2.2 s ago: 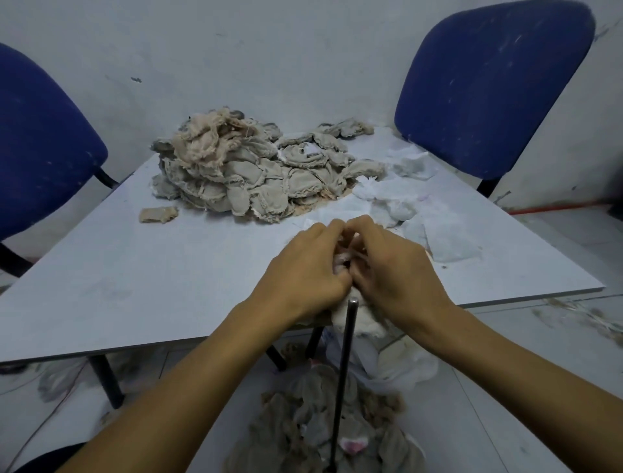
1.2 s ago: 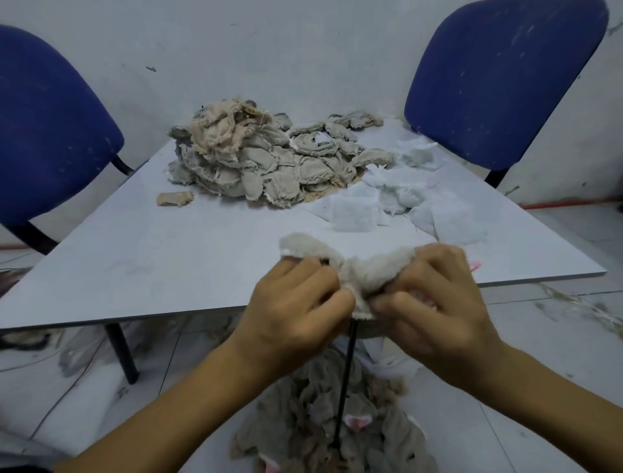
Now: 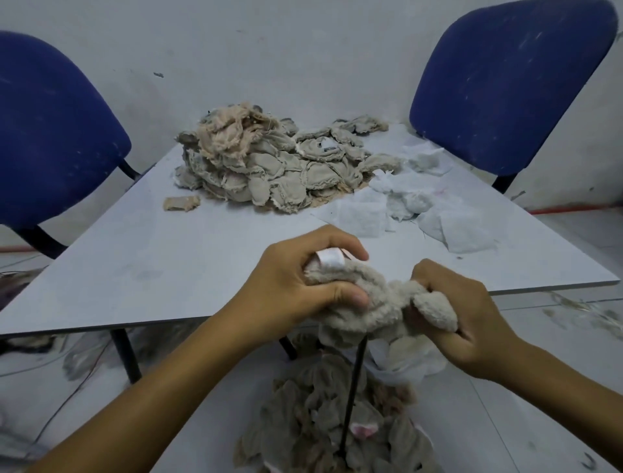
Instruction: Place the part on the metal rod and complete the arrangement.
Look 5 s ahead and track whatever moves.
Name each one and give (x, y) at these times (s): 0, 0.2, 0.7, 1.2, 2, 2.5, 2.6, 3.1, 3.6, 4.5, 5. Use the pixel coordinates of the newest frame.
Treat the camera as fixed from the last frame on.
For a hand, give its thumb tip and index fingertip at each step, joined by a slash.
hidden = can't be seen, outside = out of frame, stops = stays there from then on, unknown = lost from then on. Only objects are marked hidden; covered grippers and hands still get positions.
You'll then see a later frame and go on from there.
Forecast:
beige plush toy skin with pink hat: (372, 304) (359, 313) (358, 318) (367, 312) (363, 303) (385, 308) (382, 321) (375, 320) (366, 287) (367, 323) (364, 332)
left hand: (371, 297)/(362, 262) (363, 318)/(364, 284) (381, 309)/(372, 285) (382, 312)/(370, 280) (357, 294)/(350, 263) (372, 306)/(362, 299) (375, 320)/(358, 312) (339, 357)/(364, 310) (375, 253)/(369, 250) (344, 285)/(351, 291) (331, 307)/(344, 306)
right hand: (405, 305)/(418, 307) (387, 325)/(397, 318) (360, 324)/(369, 320) (396, 299)/(402, 310) (379, 298)/(391, 291) (383, 295)/(392, 293) (373, 307)/(395, 307) (387, 301)/(386, 305) (406, 281)/(400, 235) (385, 297)/(387, 297) (383, 317)/(379, 319)

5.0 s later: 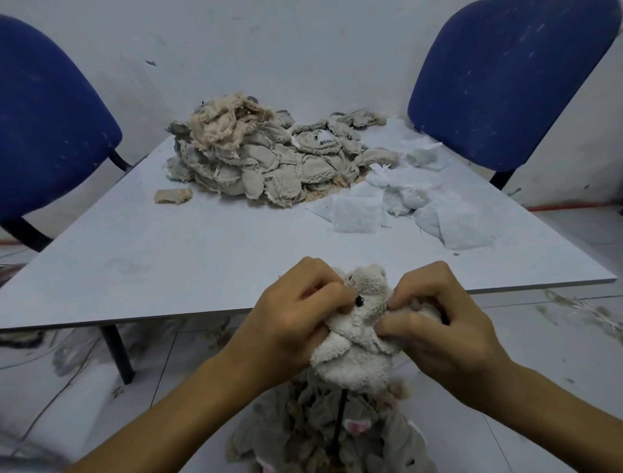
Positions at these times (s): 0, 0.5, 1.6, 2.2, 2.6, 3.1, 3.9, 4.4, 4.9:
beige plush toy skin with pink hat: (358, 330) (356, 338) (358, 342) (365, 339) (371, 333) (361, 330) (362, 331) (385, 321) (383, 304)
left hand: (324, 303)/(338, 303) (349, 316)/(344, 311) (375, 296)/(362, 285) (367, 305)/(349, 290) (379, 295)/(381, 272) (375, 305)/(360, 284) (375, 296)/(377, 277) (380, 280)/(384, 246) (346, 350)/(392, 245)
right hand: (377, 315)/(374, 316) (387, 314)/(381, 322) (379, 317)/(370, 311) (382, 318)/(371, 300) (388, 309)/(378, 309) (391, 319)/(374, 315) (399, 309)/(376, 310) (387, 312)/(397, 305) (382, 303)/(399, 248)

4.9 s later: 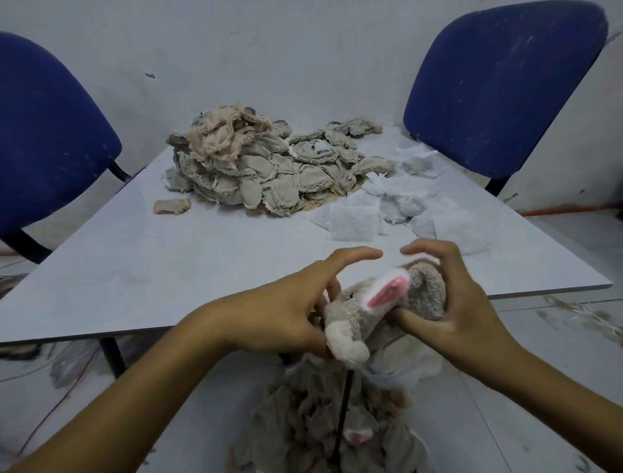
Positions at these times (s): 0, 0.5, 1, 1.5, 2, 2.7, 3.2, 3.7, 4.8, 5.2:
beige plush toy skin with pink hat: (380, 314) (369, 315) (368, 300) (374, 300) (368, 299) (369, 328) (372, 306) (362, 318) (342, 329) (349, 322)
left hand: (344, 360)/(388, 255) (354, 342)/(369, 275) (370, 325)/(361, 276) (367, 307)/(362, 279) (365, 307)/(361, 272) (338, 334)/(341, 321) (345, 301)/(362, 287) (369, 317)/(357, 306) (360, 314)/(344, 310) (360, 328)/(347, 312)
right hand: (379, 313)/(394, 258) (385, 309)/(378, 274) (381, 327)/(375, 281) (373, 305)/(373, 281) (378, 311)/(381, 290) (384, 328)/(386, 333) (374, 304)/(376, 289) (379, 344)/(363, 316) (354, 339)/(353, 339) (356, 332)/(375, 344)

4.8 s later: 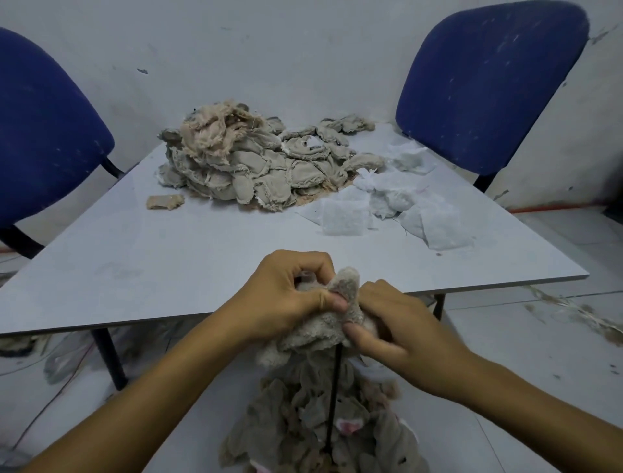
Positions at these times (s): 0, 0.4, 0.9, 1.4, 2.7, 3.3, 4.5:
beige plush toy skin with pink hat: (329, 317) (336, 310) (345, 313) (343, 321) (357, 314) (356, 299) (316, 265)
left hand: (346, 302)/(331, 299) (347, 316)/(334, 301) (349, 306)/(358, 247) (340, 324)/(329, 307) (333, 340)/(358, 309) (337, 299)/(343, 271) (297, 252)/(301, 235)
right hand: (341, 327)/(340, 326) (343, 320)/(361, 331) (372, 317)/(370, 305) (349, 309)/(357, 309) (356, 336)/(339, 267) (368, 304)/(355, 286) (337, 251)/(316, 245)

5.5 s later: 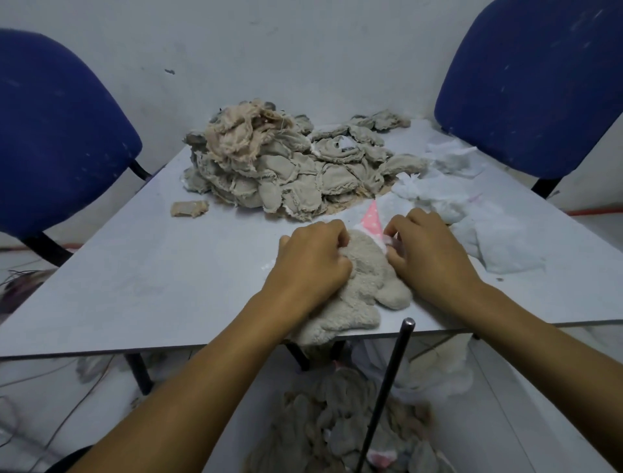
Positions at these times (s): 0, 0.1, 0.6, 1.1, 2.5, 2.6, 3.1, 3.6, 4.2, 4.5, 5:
beige plush toy skin with pink hat: (350, 283) (345, 270) (351, 272) (365, 289) (362, 279) (361, 285) (354, 285) (348, 282) (352, 283) (348, 284) (346, 284)
white padding sheet: (392, 213) (394, 216) (385, 224) (390, 235) (400, 224) (385, 225) (371, 253) (359, 258) (358, 256) (351, 255) (341, 263)
left hand: (342, 257)/(347, 243) (329, 237)/(335, 224) (334, 229)/(325, 242) (364, 254)/(367, 259) (350, 246)/(353, 248) (362, 246)/(367, 251) (345, 246)/(350, 249) (336, 248)/(342, 249) (337, 243)/(342, 246) stops
right hand: (389, 244)/(389, 234) (384, 244)/(394, 235) (385, 236)/(389, 201) (378, 229)/(373, 205) (389, 199)/(394, 204) (367, 205)/(374, 207) (356, 245)/(357, 238) (350, 250)/(353, 247) (350, 247)/(357, 236) (344, 249)/(355, 261) (347, 251)/(345, 255)

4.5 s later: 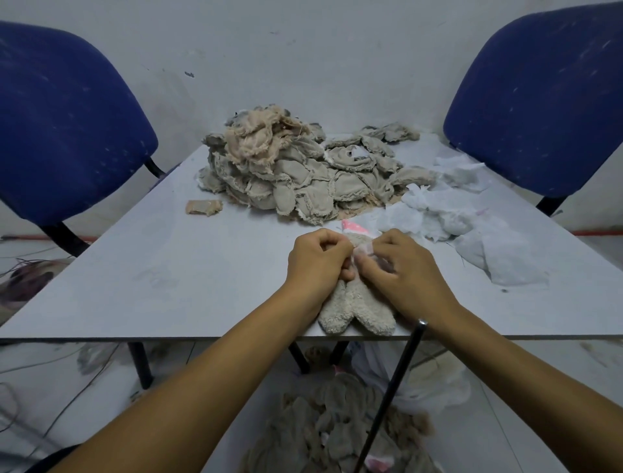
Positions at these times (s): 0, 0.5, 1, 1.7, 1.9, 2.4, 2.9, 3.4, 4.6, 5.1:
beige plush toy skin with pink hat: (357, 287) (356, 287) (355, 286) (351, 284) (346, 281) (356, 282) (361, 284) (365, 277) (368, 236) (382, 218)
white padding sheet: (368, 257) (356, 263) (368, 256) (354, 260) (352, 259) (359, 265) hidden hidden hidden hidden
left hand: (346, 248)/(351, 250) (348, 247)/(349, 248) (343, 243)/(332, 231) (341, 240)/(338, 234) (334, 242)/(335, 232) (356, 247)/(353, 234) (357, 254)/(362, 216) (352, 246)/(367, 216) (374, 186)/(363, 182) (360, 179)/(356, 126)
right hand: (355, 254)/(366, 266) (358, 256)/(356, 259) (359, 260)/(362, 235) (356, 263)/(345, 245) (356, 263)/(342, 243) (372, 260)/(343, 243) (371, 262)/(357, 223) (372, 248)/(363, 226) (397, 208)/(403, 177) (412, 197)/(414, 152)

